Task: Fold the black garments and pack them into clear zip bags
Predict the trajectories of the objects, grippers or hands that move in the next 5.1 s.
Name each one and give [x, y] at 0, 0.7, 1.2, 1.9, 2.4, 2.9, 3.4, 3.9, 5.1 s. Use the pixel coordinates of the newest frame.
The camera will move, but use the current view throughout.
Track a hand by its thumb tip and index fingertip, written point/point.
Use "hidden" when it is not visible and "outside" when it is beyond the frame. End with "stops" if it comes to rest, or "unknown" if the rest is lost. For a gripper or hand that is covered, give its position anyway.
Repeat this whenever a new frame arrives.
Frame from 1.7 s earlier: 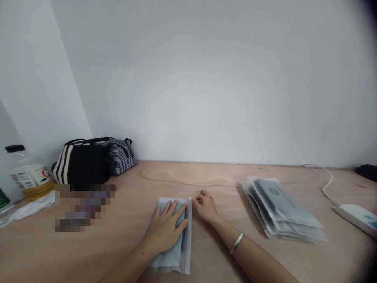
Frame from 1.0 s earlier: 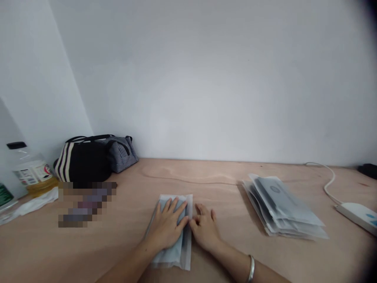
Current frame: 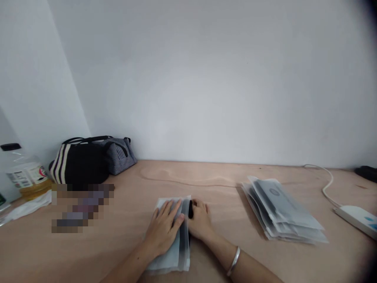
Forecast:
frosted zip bag: [170, 233] [149, 229] [124, 227] stops
black garment: [190, 211] [226, 210] [223, 202] [221, 202] [212, 201] [202, 202] [200, 201] [199, 201] [204, 227]
left hand: [182, 217]/[181, 202] [181, 224]/[179, 207] [175, 227]/[176, 207] [188, 238]/[185, 213] [207, 237]/[212, 215] [184, 207]/[169, 196] [191, 205]/[180, 191] [181, 188]/[179, 184] [191, 230]/[193, 211]
right hand: [186, 214]/[187, 204] [214, 219]/[216, 201] [223, 203]/[226, 195] [199, 193]/[197, 183] [220, 204]/[218, 196] [221, 204]/[219, 195] [220, 202]/[218, 194] [228, 190]/[223, 190] [213, 230]/[212, 210]

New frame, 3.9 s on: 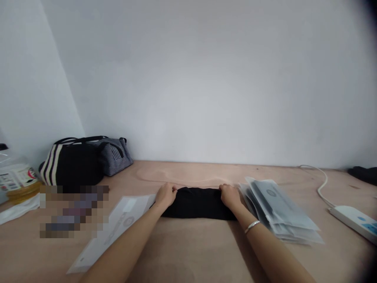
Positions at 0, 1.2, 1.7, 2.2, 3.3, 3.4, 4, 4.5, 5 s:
black garment: [196, 203] [201, 231] stops
frosted zip bag: [281, 204] [281, 204] [281, 204] hidden [175, 240] [170, 243] stops
left hand: [178, 190]/[176, 186] [188, 234]/[190, 214] unknown
right hand: [225, 191]/[220, 191] [210, 233]/[209, 212] [210, 238]/[208, 214] unknown

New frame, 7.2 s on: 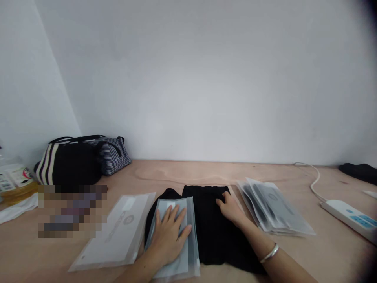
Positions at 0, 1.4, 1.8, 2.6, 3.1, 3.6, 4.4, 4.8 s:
frosted zip bag: [173, 237] [122, 233] [116, 234] stops
black garment: [214, 202] [219, 200] [219, 199] [217, 194] [205, 199] [206, 200] [195, 201] [194, 201]
left hand: [190, 225]/[187, 209] [135, 210]/[135, 203] [187, 244]/[188, 218] unknown
right hand: [219, 198]/[219, 197] [209, 211]/[210, 196] [214, 206]/[213, 194] [222, 192]/[223, 180] [213, 196]/[210, 190] [218, 202]/[212, 197] [224, 213]/[212, 202] [214, 207]/[209, 198]

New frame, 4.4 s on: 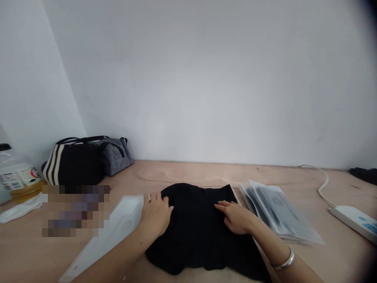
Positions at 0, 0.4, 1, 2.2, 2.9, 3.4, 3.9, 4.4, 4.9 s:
black garment: [196, 204] [195, 204] [196, 203] [202, 231] [206, 231] stops
frosted zip bag: [285, 212] [285, 212] [285, 212] [285, 212] [285, 212] [285, 212] [276, 205] [183, 232] [192, 229]
left hand: [173, 204]/[166, 202] [188, 209]/[182, 196] [175, 191]/[175, 192] [193, 247]/[195, 221] [185, 234]/[177, 211] [177, 236]/[173, 213] [176, 233]/[175, 209] [161, 208]/[160, 203] [177, 226]/[176, 223]
right hand: [226, 217]/[213, 205] [215, 210]/[211, 201] [230, 194]/[226, 191] unknown

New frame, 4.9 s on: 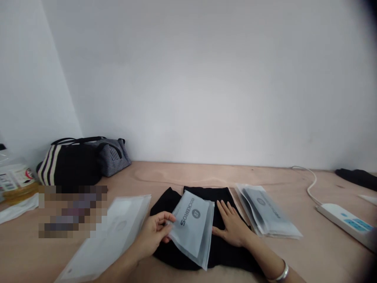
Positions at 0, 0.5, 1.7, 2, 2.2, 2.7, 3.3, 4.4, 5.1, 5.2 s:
frosted zip bag: [191, 226] [180, 231] [178, 233] [177, 233] [177, 234] [178, 233] [178, 232] [178, 234] [120, 233] [114, 235]
left hand: [176, 224]/[175, 222] [175, 238]/[179, 229] [192, 217]/[193, 203] [191, 218]/[193, 203] [191, 218]/[193, 203] [191, 216]/[192, 201] [188, 212]/[189, 200] [168, 215]/[175, 207] [137, 210]/[141, 200] [164, 219]/[166, 202]
right hand: [212, 229]/[218, 204] [213, 229]/[220, 205] [194, 204]/[195, 208] [196, 218]/[199, 220] [198, 238]/[200, 241] [203, 232]/[203, 233] [190, 213]/[190, 214] [210, 213]/[212, 196] [211, 212]/[214, 195] unknown

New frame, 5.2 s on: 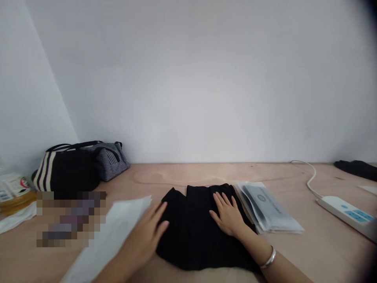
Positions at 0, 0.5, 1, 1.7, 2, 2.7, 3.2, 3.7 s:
black garment: [222, 201] [223, 201] [224, 199] [206, 201] [209, 200] [201, 200] [197, 204] [196, 203]

